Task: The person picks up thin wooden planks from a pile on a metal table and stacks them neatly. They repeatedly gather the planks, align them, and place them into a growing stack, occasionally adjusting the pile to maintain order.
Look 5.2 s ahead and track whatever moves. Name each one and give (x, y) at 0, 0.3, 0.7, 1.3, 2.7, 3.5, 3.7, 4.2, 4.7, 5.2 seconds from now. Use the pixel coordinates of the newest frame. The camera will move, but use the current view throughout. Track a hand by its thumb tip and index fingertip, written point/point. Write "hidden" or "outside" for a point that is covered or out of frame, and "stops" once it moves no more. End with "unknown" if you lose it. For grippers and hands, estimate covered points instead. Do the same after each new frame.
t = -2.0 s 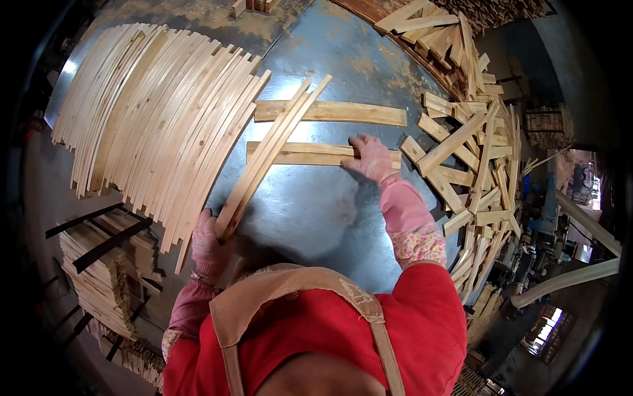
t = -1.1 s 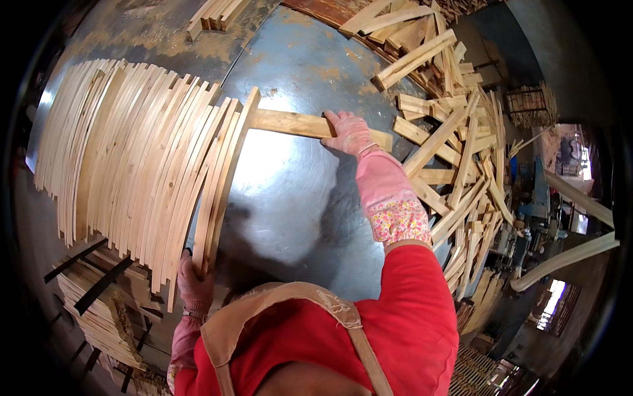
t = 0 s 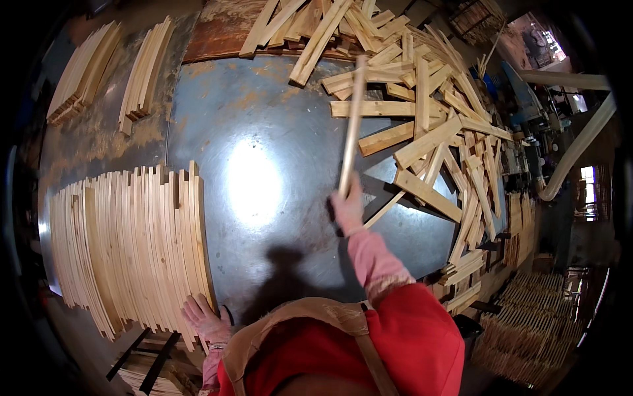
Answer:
thin wooden plank: (353, 127) (304, 159) (297, 121) (364, 129) hidden hidden hidden hidden hidden hidden
small bundle of wooden planks: hidden hidden hidden hidden (339, 198) (335, 179) (335, 183) (291, 217) (221, 259) (222, 262)
pale wooden plank: hidden hidden hidden hidden hidden (383, 97) (378, 128) (332, 155) (295, 166) (221, 373)
left hand: (220, 309)/(196, 294) (222, 306)/(198, 289) (225, 301)/(198, 288) (223, 295)/(201, 278) (335, 198)/(355, 202) (327, 179)/(348, 180) (314, 184)/(336, 182) (292, 223)/(293, 224) (236, 282)/(206, 274) (264, 386)/(262, 383)
right hand: (334, 192)/(350, 172) (300, 229)/(311, 209) (280, 188)/(294, 164) (348, 170)/(364, 154) (374, 173)/(386, 150) (377, 138)/(389, 117) (380, 158)/(378, 139) (344, 202)/(353, 179) (335, 211)/(340, 177) (351, 172)/(368, 151)

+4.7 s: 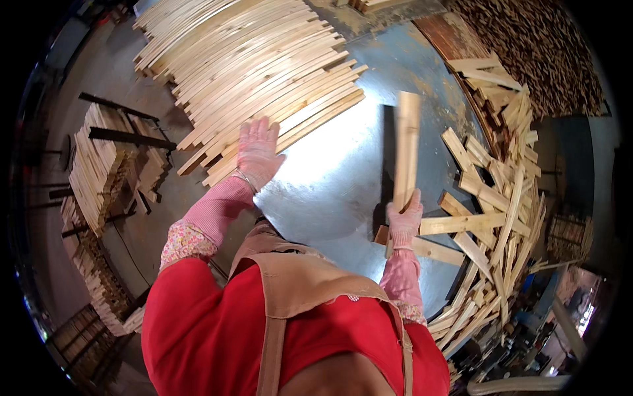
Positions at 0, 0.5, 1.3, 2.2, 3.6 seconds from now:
pale wooden plank: (407, 150) (166, 191) hidden hidden hidden
thin wooden plank: hidden hidden (367, 191) (302, 137) hidden
left hand: (282, 155)/(274, 122) (177, 243)/(178, 241) (134, 303)/(134, 308) (258, 143)/(252, 127) (415, 218)/(415, 203)
right hand: (391, 205)/(419, 191) (423, 200)/(444, 203) (339, 196)/(349, 192) (369, 74)/(369, 73) (443, 255)/(445, 256)

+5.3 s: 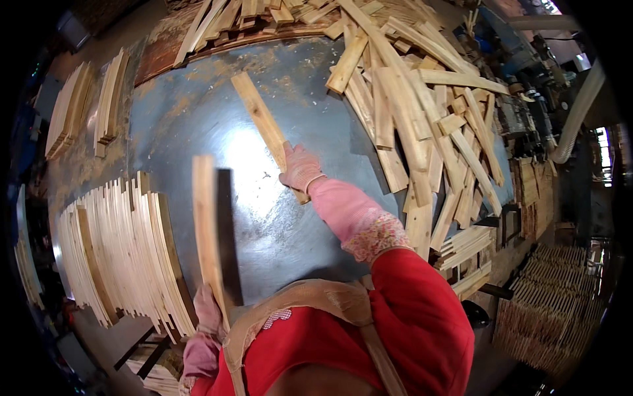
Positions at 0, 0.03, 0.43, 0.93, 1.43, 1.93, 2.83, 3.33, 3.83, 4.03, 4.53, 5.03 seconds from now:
bundle of curved wooden planks: hidden hidden (238, 193) (234, 171) (274, 168) (292, 179) (293, 188) (291, 195) (199, 223) (190, 237) stops
thin wooden plank: hidden hidden hidden (382, 40) (390, 82) (296, 172) hidden hidden hidden hidden hidden hidden
flat wooden plank: hidden hidden hidden hidden hidden hidden hidden (418, 163) (403, 169) (301, 183) hidden hidden
flat wooden plank: hidden hidden hidden hidden hidden hidden hidden hidden (349, 95) (349, 95) (349, 95) (322, 114)
left hand: (207, 283)/(215, 283) (205, 272)/(217, 274) (240, 212)/(258, 212) (223, 193)/(261, 194) (256, 181)/(286, 189) (263, 191)/(299, 195) (262, 204)/(292, 207) (259, 208)/(279, 204) (220, 281)/(188, 272) (220, 289)/(186, 285) (224, 290)/(202, 274) (263, 218)/(253, 206)
right hand: (280, 177)/(287, 152) (280, 178)/(287, 156) (300, 111)/(312, 94) (364, 70)/(376, 63) (389, 140)/(404, 122) (323, 240)/(320, 222) (346, 134)/(365, 114) (333, 238)/(333, 220) (381, 173)/(375, 155) (319, 186)/(316, 168) (207, 227)/(211, 209) (309, 143)/(322, 131)

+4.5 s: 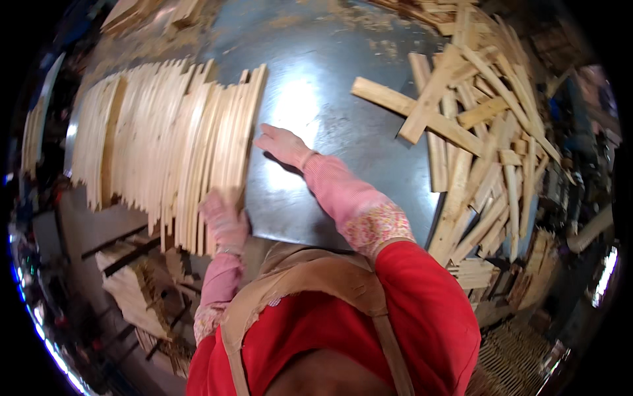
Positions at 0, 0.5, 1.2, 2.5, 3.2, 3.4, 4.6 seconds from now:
bundle of curved wooden planks: (232, 148) (243, 140) (243, 140) hidden hidden hidden hidden
flat wooden plank: (431, 92) (411, 91) (338, 141) (265, 132) stops
flat wooden plank: hidden hidden (487, 106) (449, 95) (350, 97) (353, 100) (335, 109)
short wooden plank: hidden hidden (427, 52) (427, 52) (418, 45) outside outside
pale wooden plank: hidden hidden hidden (434, 148) (434, 148) (434, 148) (426, 95)
left hand: (243, 212)/(229, 186) (326, 155)/(319, 140) (344, 161)/(328, 146) (266, 176)/(250, 151) (328, 144)/(328, 143) (335, 140)/(333, 139) (322, 148)/(321, 145)
right hand: (263, 139)/(272, 125) (395, 109)/(410, 105) (349, 149)/(352, 141) (410, 125)/(435, 123) (413, 74)/(415, 72) (404, 95)/(403, 94) (415, 123)/(434, 115)

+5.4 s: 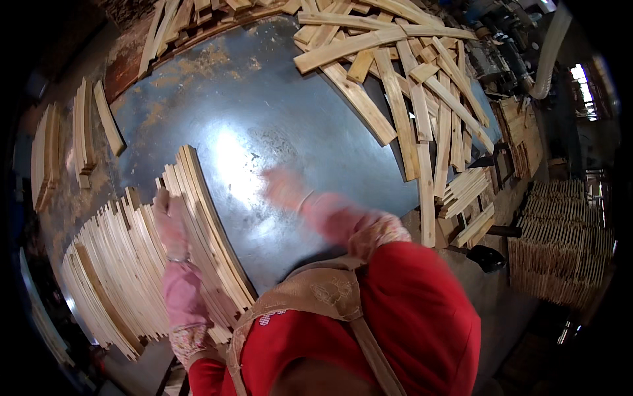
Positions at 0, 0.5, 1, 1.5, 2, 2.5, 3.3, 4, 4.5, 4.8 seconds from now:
thin wooden plank: (358, 102) (316, 143) (298, 207) (221, 225) (214, 232) hidden hidden hidden hidden hidden
wide wooden plank: (351, 46) (351, 46) (290, 141) (237, 233) (207, 237) hidden hidden hidden hidden hidden
thin wooden slat: hidden hidden hidden hidden hidden (174, 258) (104, 296) hidden hidden hidden
thin wooden plank: hidden hidden hidden hidden hidden hidden (292, 88) (301, 77) (233, 184) (213, 235)
curved wooden plank: hidden hidden (229, 109) (229, 109) (229, 109) (229, 109) (229, 109) (229, 109) (233, 108) (206, 88)
left hand: (175, 193)/(165, 186) (325, 167)/(323, 169) (289, 248)/(278, 259) (255, 266)/(236, 268) (249, 268)/(227, 266) (175, 269)/(160, 259) (120, 315)/(109, 318) (210, 163)/(198, 155) (274, 244)/(259, 245) (259, 280)/(234, 278)
right hand: (265, 188)/(269, 172) (331, 182)/(328, 179) (297, 100)/(291, 108) (225, 207)/(230, 187) (176, 148)/(180, 136) (182, 248)/(169, 236) (250, 260)/(250, 231) (306, 79)/(302, 86) (290, 91)/(283, 65) (256, 91)/(261, 86)

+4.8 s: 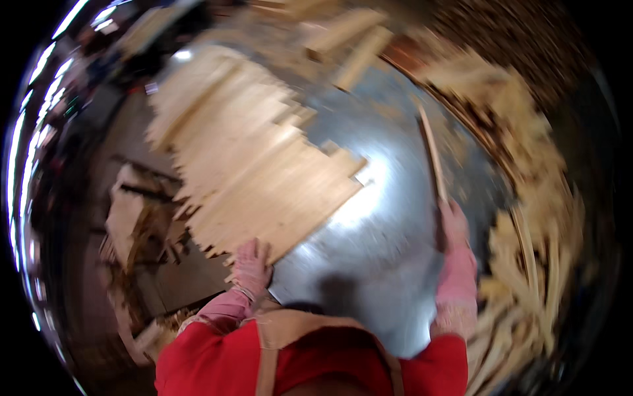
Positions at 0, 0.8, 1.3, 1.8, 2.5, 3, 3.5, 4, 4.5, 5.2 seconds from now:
wide wooden plank: hidden (470, 231) (448, 218) (476, 231) (401, 227) (373, 228) (359, 238) (365, 232) (368, 228) hidden
yellowish wooden plank: hidden hidden (519, 282) (471, 256) (418, 239) (390, 247) (372, 255) (377, 242) (383, 235) hidden
knotted yellow wooden plank: hidden (509, 284) (509, 284) (509, 284) (509, 284) (445, 296) (411, 304) (407, 269) (402, 248) (381, 296)
left hand: (271, 266)/(266, 243) (278, 254)/(273, 231) (408, 215)/(425, 190) (456, 232)/(459, 219) (394, 261)/(394, 256) (366, 262)/(366, 254) (350, 269)/(352, 264) (353, 257)/(357, 260) (369, 244)/(366, 237) (337, 269)/(340, 248)
right hand: (444, 205)/(449, 204) (442, 227)/(440, 234) (451, 236)/(452, 227) (426, 278)/(432, 275) (480, 290)/(467, 292) (382, 303)/(378, 302) (384, 299)/(402, 305) (381, 272)/(395, 271) (389, 249)/(399, 247) (397, 278)/(402, 262)

